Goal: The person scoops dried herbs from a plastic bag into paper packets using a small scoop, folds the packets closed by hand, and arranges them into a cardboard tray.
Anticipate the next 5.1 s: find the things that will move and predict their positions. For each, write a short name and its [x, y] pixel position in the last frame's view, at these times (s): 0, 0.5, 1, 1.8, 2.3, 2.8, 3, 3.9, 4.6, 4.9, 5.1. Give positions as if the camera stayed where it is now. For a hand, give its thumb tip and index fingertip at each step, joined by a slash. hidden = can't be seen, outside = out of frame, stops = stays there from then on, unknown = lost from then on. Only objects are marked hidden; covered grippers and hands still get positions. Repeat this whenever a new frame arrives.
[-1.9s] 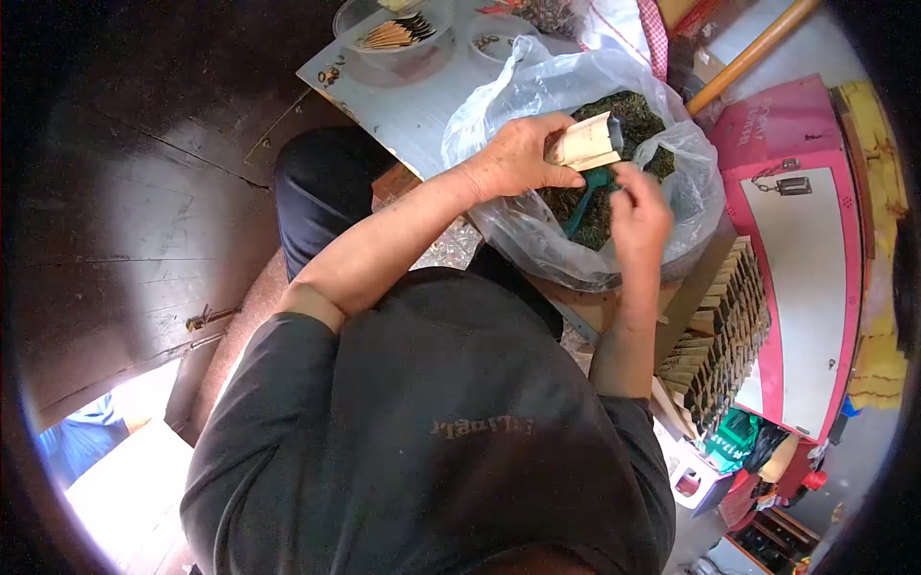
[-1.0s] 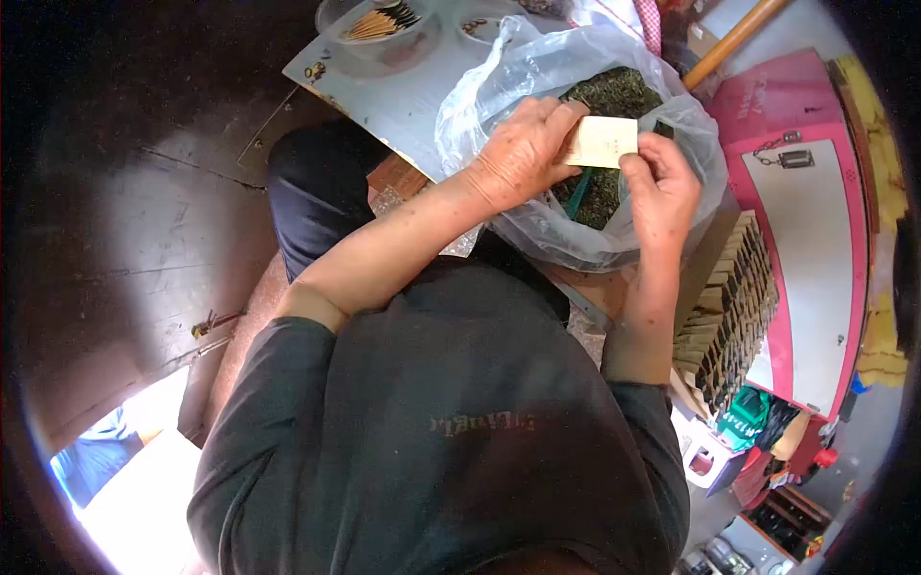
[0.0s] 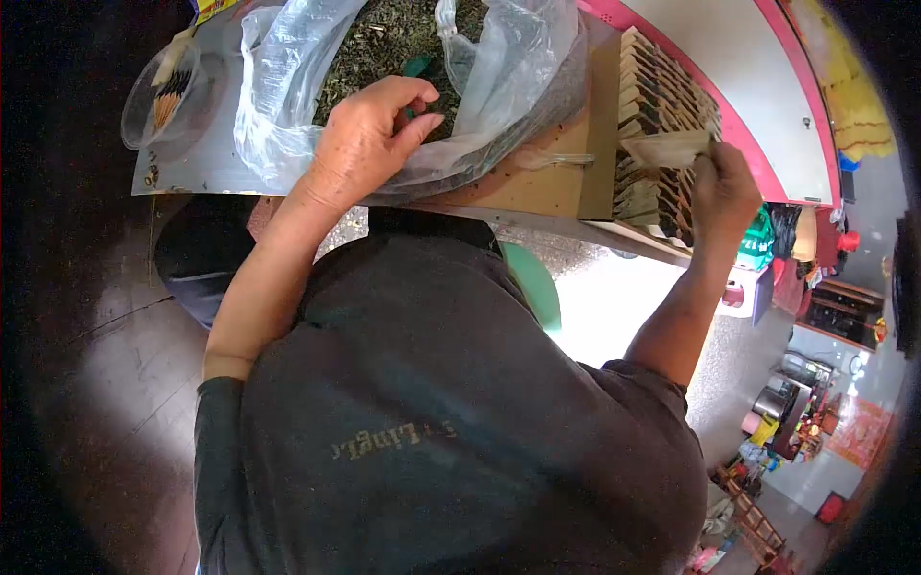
tan paper packet: [668, 148] [642, 138] [630, 142] hidden hidden hidden hidden hidden hidden hidden hidden
left hand: [433, 119]/[429, 92] [425, 119]/[419, 97] [416, 119]/[411, 95] [287, 102]/[275, 90] [165, 199]/[168, 198] [164, 213]/[164, 208] [166, 210]/[169, 203] [129, 141]/[127, 137] [156, 108]/[155, 106] [135, 95]/[133, 93] [129, 99]/[125, 92]
right hand: [706, 157]/[710, 141] [666, 146]/[670, 140] [646, 148]/[647, 139] [415, 245]/[415, 241] [229, 194]/[232, 196] [149, 100]/[155, 107] [147, 104]/[152, 113] [325, 232]/[343, 232] [353, 224]/[354, 228] [354, 236]/[357, 237] [376, 246]/[365, 239]

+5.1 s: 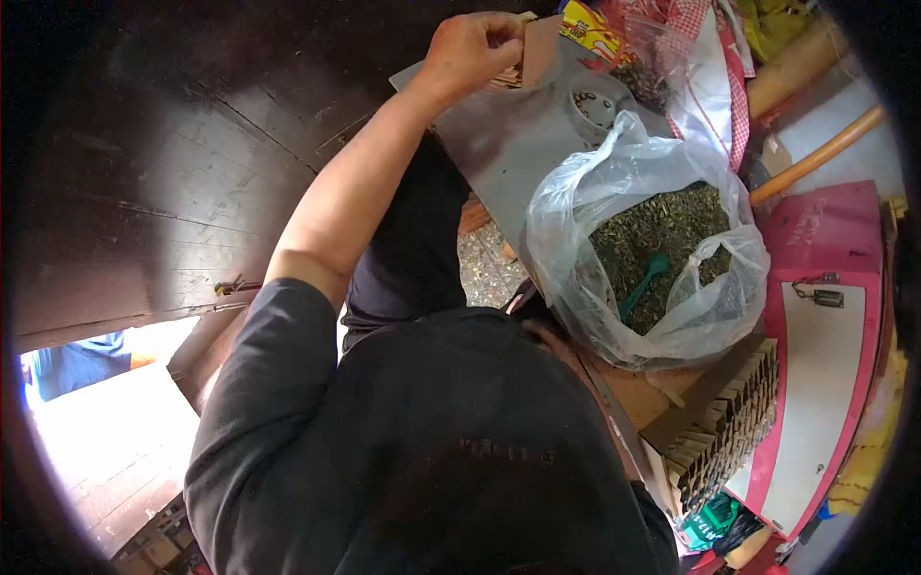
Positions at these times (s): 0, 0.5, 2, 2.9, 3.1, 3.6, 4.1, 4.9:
tan paper packet: [540, 50] [637, 196] [647, 277] [644, 277] [643, 270] [643, 272] [637, 257] [636, 236]
left hand: [519, 47]/[513, 31] [614, 181]/[610, 184] [626, 270]/[635, 264] [607, 296]/[635, 261] [607, 290]/[629, 253] [613, 292]/[639, 255] [619, 277]/[642, 241] [615, 271]/[640, 226]
right hand: [528, 343]/[522, 329] [657, 355]/[654, 323] [640, 293]/[643, 271] [649, 293]/[646, 273] [628, 303]/[639, 270] [631, 296]/[632, 271] [633, 278]/[642, 256] [648, 300]/[646, 285]

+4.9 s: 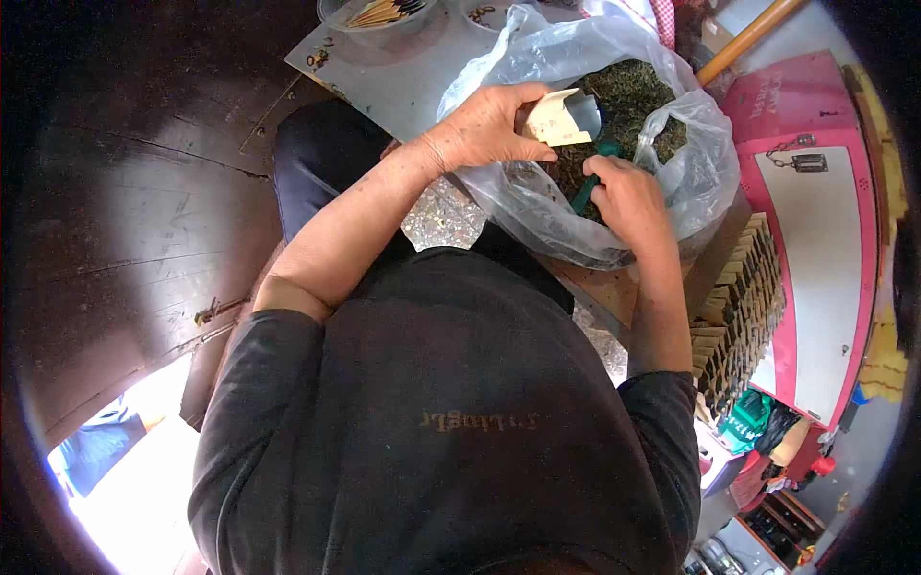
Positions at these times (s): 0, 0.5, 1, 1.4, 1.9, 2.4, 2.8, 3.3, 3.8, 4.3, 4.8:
tan paper packet: [561, 118] [559, 111] [561, 112] [568, 117] [584, 122] stops
green plastic scoop: [593, 178] [657, 152] [655, 160] [636, 157] [688, 146] [678, 146] [616, 152] [683, 148] [669, 137] [661, 141] [635, 148]
right hand: [601, 187]/[593, 171] [667, 148]/[654, 143] [656, 147]/[654, 150] [634, 144]/[624, 147] [705, 139]/[693, 136] [688, 143]/[681, 133] [612, 143]/[604, 146] [700, 140]/[691, 138] [684, 130]/[674, 130] [660, 128]/[652, 125] [638, 140]/[632, 140]

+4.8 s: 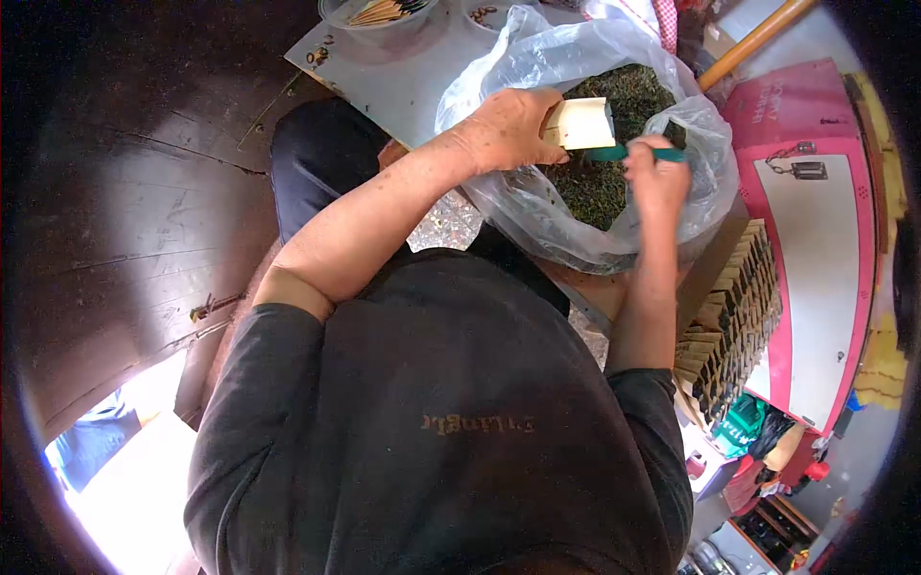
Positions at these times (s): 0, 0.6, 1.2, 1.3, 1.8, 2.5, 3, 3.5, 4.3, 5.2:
tan paper packet: [581, 124] [581, 123] [581, 125] [581, 125] [580, 126] [579, 128] [595, 123] [621, 142] [712, 248] [721, 323]
green plastic scoop: [635, 152] [678, 151] [687, 149] [666, 147] [652, 150] [650, 147] [585, 193] stops
right hand: [638, 144]/[632, 144] [693, 148]/[683, 145] [701, 144]/[689, 135] [674, 138]/[664, 136] [661, 143]/[649, 140] [646, 137]/[638, 128] [621, 182]/[615, 164] [655, 151]/[660, 139] [738, 267]/[745, 258] [736, 334]/[740, 333]

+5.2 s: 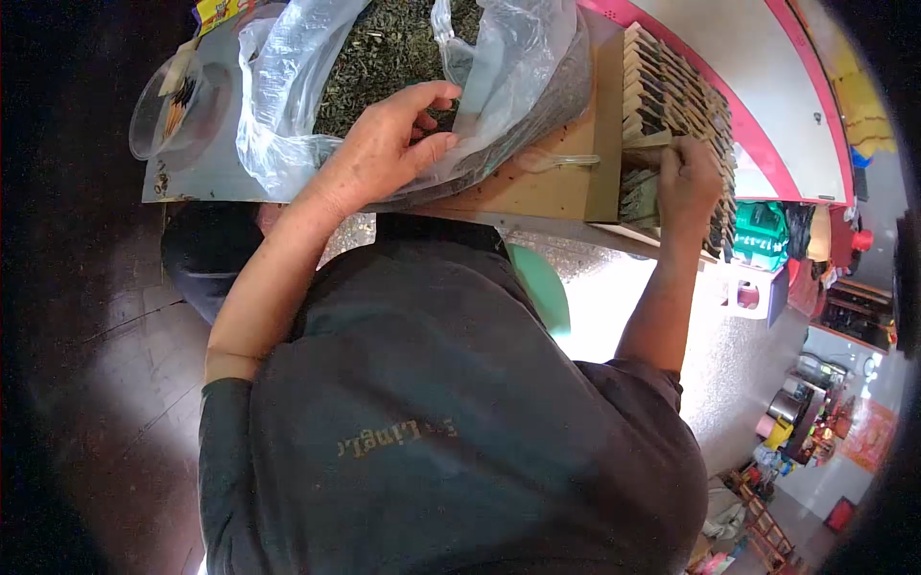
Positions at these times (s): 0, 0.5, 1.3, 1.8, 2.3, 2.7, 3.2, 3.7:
left hand: [450, 141]/[456, 91] [446, 140]/[449, 92] [394, 146]/outside unknown
right hand: [674, 148]/[677, 144] [648, 147]/[651, 146] [634, 144]/[639, 129] unknown

